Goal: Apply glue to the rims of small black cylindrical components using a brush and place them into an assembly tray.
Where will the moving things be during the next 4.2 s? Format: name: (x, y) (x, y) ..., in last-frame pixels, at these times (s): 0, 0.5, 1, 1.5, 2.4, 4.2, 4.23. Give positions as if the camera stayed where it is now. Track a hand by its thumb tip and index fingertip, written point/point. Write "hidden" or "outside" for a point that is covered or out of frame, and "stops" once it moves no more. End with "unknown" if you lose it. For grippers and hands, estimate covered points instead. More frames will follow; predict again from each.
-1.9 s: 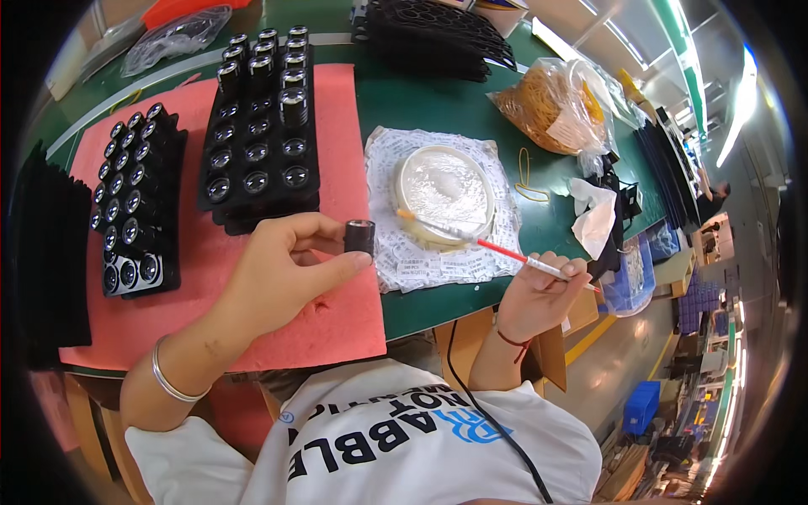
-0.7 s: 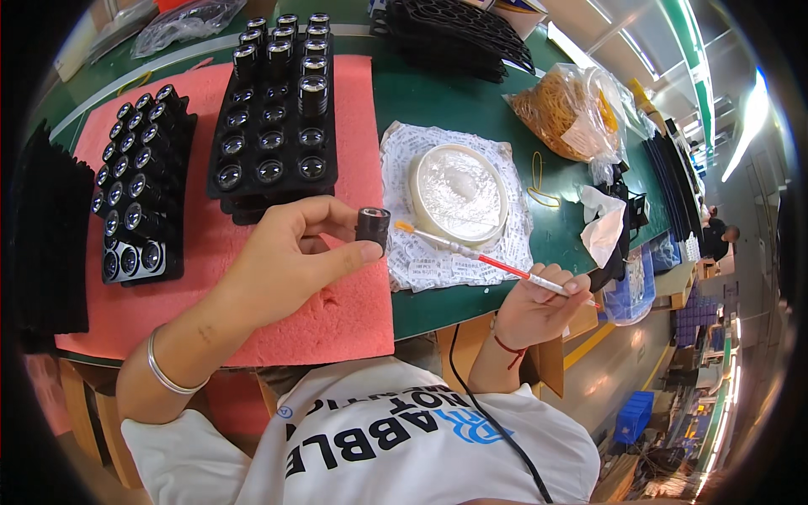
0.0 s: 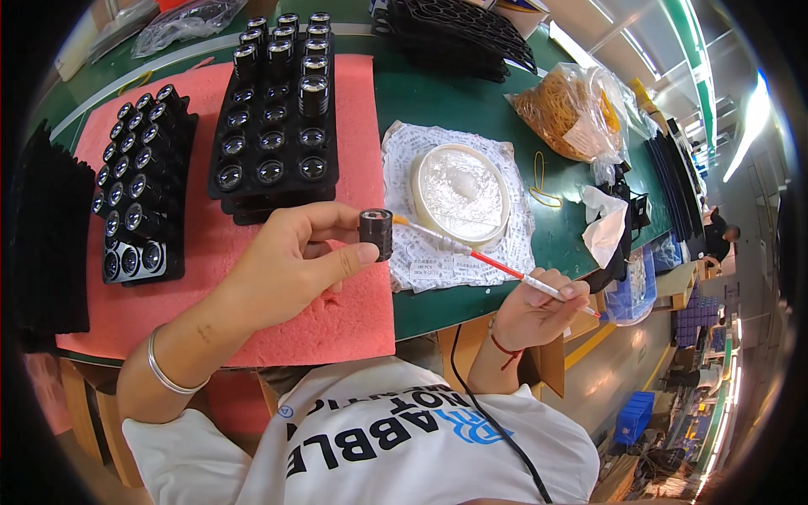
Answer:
red and silver glue brush: (495, 265) (495, 256) (494, 251) (497, 259) (536, 265) (487, 262) (488, 262)
black cylindrical lens component: (375, 234) (247, 276) (104, 235) (98, 230) stops
black cylindrical lens component: (313, 96) (313, 96) (313, 96) (313, 96) (366, 274) (362, 234) (363, 234)
left hand: (370, 254)/(374, 233) (254, 292)/(235, 246) (106, 248)/(94, 240) (120, 208)/(98, 179) (347, 276)/(365, 254) (364, 255)/(367, 230) (366, 255)/(367, 230)
right hand: (588, 300)/(563, 297) (584, 301)/(561, 299) (586, 296)/(564, 296) (585, 302)/(562, 296) (601, 327)/(577, 305) (589, 300)/(568, 299) (590, 300)/(569, 298)

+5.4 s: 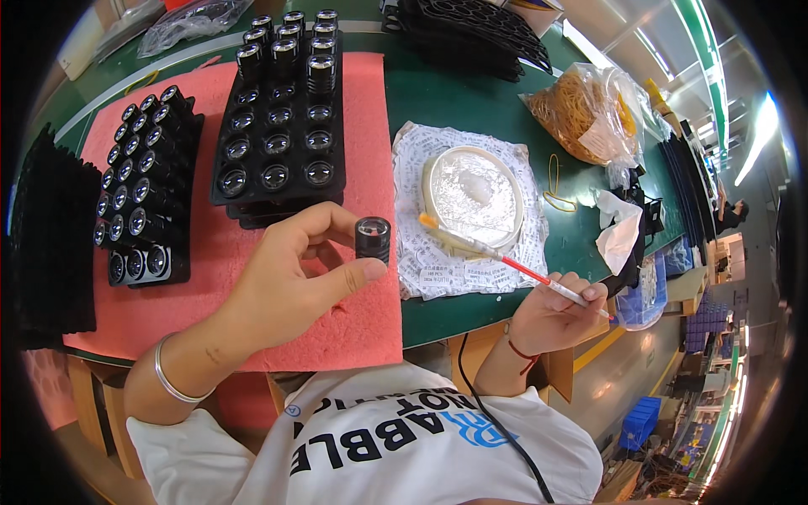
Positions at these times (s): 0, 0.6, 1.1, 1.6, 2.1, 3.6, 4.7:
red and silver glue brush: (518, 266) (495, 277) (502, 270) (499, 278) (505, 267) (507, 256) (502, 259)
black cylindrical lens component: (372, 240) (372, 240) (374, 240) (373, 242) (377, 248) (142, 253) (144, 257)
left hand: (381, 269)/(370, 247) (380, 270)/(367, 247) (380, 269)/(376, 246) (380, 270)/(375, 244) (375, 274)/(386, 246) (159, 254)/(140, 262) (153, 268)/(122, 255)
right hand: (605, 305)/(586, 300) (602, 306)/(572, 300) (606, 309)/(579, 301) (606, 315)/(574, 302) (604, 317)/(576, 302) (598, 312)/(566, 298) (597, 317)/(569, 295)

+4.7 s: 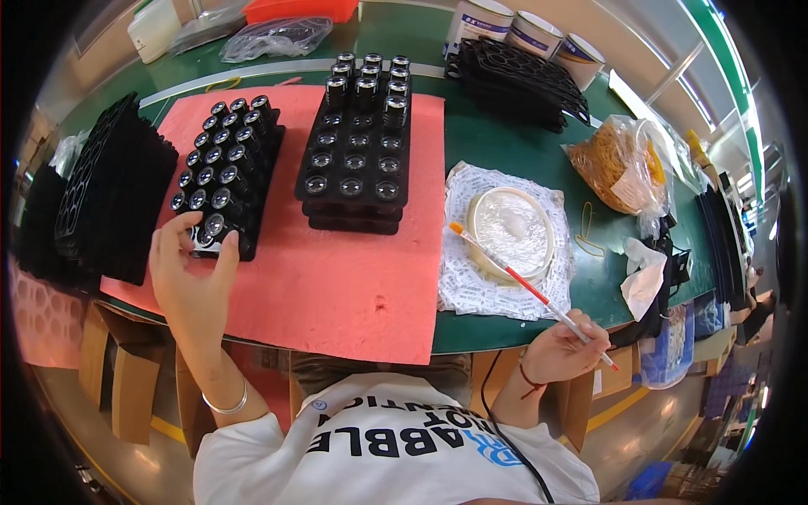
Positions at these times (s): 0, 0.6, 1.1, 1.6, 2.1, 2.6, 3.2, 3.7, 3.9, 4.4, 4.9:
red and silver glue brush: (530, 289) (532, 288) (563, 279) (565, 296) (560, 289) (542, 300) (521, 302) (522, 300) (523, 300) (533, 300) (520, 302)
black cylindrical lens component: (336, 90) (338, 89) (417, 269) (418, 277) (416, 266) (420, 262) (419, 265) (418, 259) (416, 258) (418, 249) (415, 250)
left hand: (227, 238)/(201, 220) (335, 89)/(309, 71) (406, 266)/(433, 244) (398, 283)/(429, 254) (409, 286)/(412, 256) (417, 281)/(415, 268) (420, 282)/(419, 274) (418, 274)/(421, 269) (416, 272)/(421, 263) (419, 265)/(418, 256) (420, 274)/(413, 257)
right hand: (610, 350)/(586, 327) (607, 350)/(584, 325) (620, 352)/(602, 327) (612, 362)/(597, 335) (636, 340)/(615, 328) (626, 337)/(606, 324) (611, 336)/(587, 325) (610, 334)/(588, 326) (610, 336)/(588, 330) (612, 342)/(596, 335) (605, 342)/(589, 335)

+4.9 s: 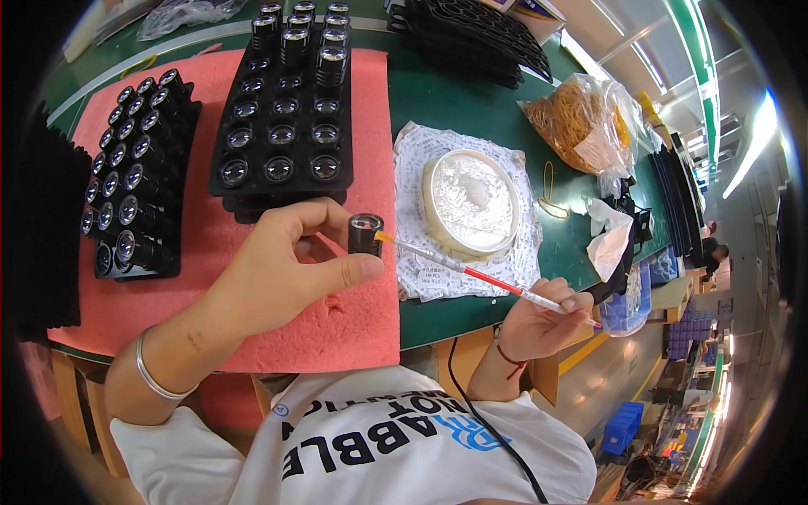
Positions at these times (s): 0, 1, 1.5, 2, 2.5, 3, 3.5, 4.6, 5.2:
red and silver glue brush: (489, 279) (488, 277) (500, 269) (484, 276) (490, 270) (496, 259) (507, 253) (503, 255) (534, 246)
black cylindrical lens component: (365, 236) (367, 238) (366, 236) (366, 238) (366, 235) (377, 275) (85, 277) hidden hidden
left hand: (376, 269)/(363, 246) (373, 269)/(365, 245) (374, 262)/(371, 241) (377, 269)/(361, 251) (367, 262)/(369, 235) (363, 295)/(364, 250) (107, 277)/(84, 265) (193, 158)/(178, 115) (342, 86)/(330, 55)

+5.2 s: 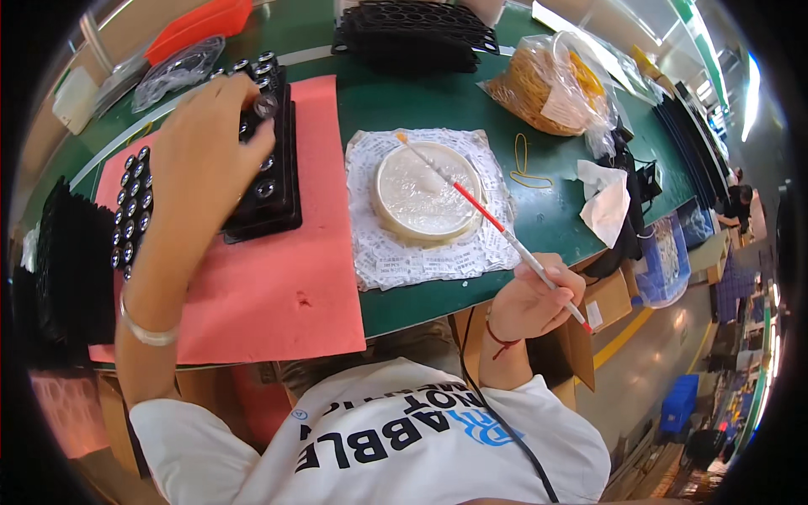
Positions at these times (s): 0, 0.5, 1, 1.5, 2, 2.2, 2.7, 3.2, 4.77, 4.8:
red and silver glue brush: (492, 221) (507, 256) (501, 240) (481, 255) (483, 251) (489, 249) (478, 267) (483, 260) (494, 224) (495, 224)
black cylindrical lens component: (261, 109) (340, 258) (353, 240) (351, 236) (356, 233) (352, 234) (347, 233) (353, 236) (121, 285) (121, 285)
left hand: (266, 125)/(250, 106) (324, 268)/(327, 246) (350, 263)/(345, 238) (353, 256)/(346, 243) (352, 250)/(355, 229) (351, 254)/(353, 234) (353, 255)/(342, 239) (351, 258)/(353, 234) (111, 296)/(89, 282) (98, 292)/(76, 277)
right hand: (573, 297)/(553, 268) (584, 306)/(555, 286) (602, 277)/(575, 271) (588, 275)/(560, 274) (583, 271)/(557, 273) (587, 277)/(563, 277) (584, 284)/(557, 282) (586, 280)/(561, 276) (594, 272)/(561, 262) (595, 274)/(562, 264)

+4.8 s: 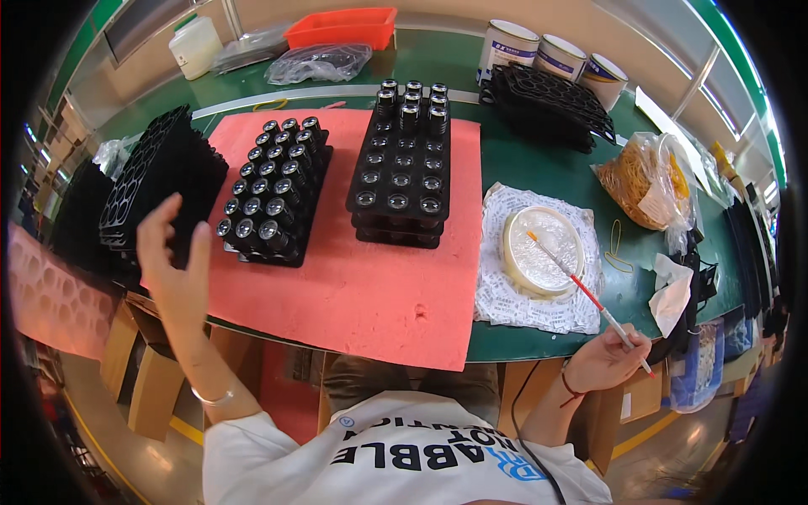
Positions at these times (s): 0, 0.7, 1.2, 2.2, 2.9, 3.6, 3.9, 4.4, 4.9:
red and silver glue brush: (587, 294) (589, 301) (586, 303) (587, 303) (600, 299) (590, 316) (596, 304) (564, 318) (563, 318)
black cylindrical lens component: (385, 102) (385, 102) (385, 102) (385, 102) (460, 220) (457, 294) (460, 276) (457, 270) (460, 269)
black plastic tray with round holes: (139, 174) (126, 151) (263, 178) (272, 178) stops
left hand: (197, 227)/(176, 201) (154, 122)/(130, 127) (303, 157)/(255, 123) (353, 126)/(313, 85) (454, 223)/(456, 193) (449, 308)/(456, 284) (452, 296)/(458, 274) (453, 289)/(448, 273) (453, 285)/(457, 269)
right hand: (653, 352)/(630, 340) (646, 357)/(627, 350) (645, 354)/(625, 352) (648, 352)/(626, 348) (650, 361)/(633, 340) (640, 369)/(620, 350) (662, 349)/(640, 341) (641, 353)/(619, 346) (635, 359)/(618, 351)

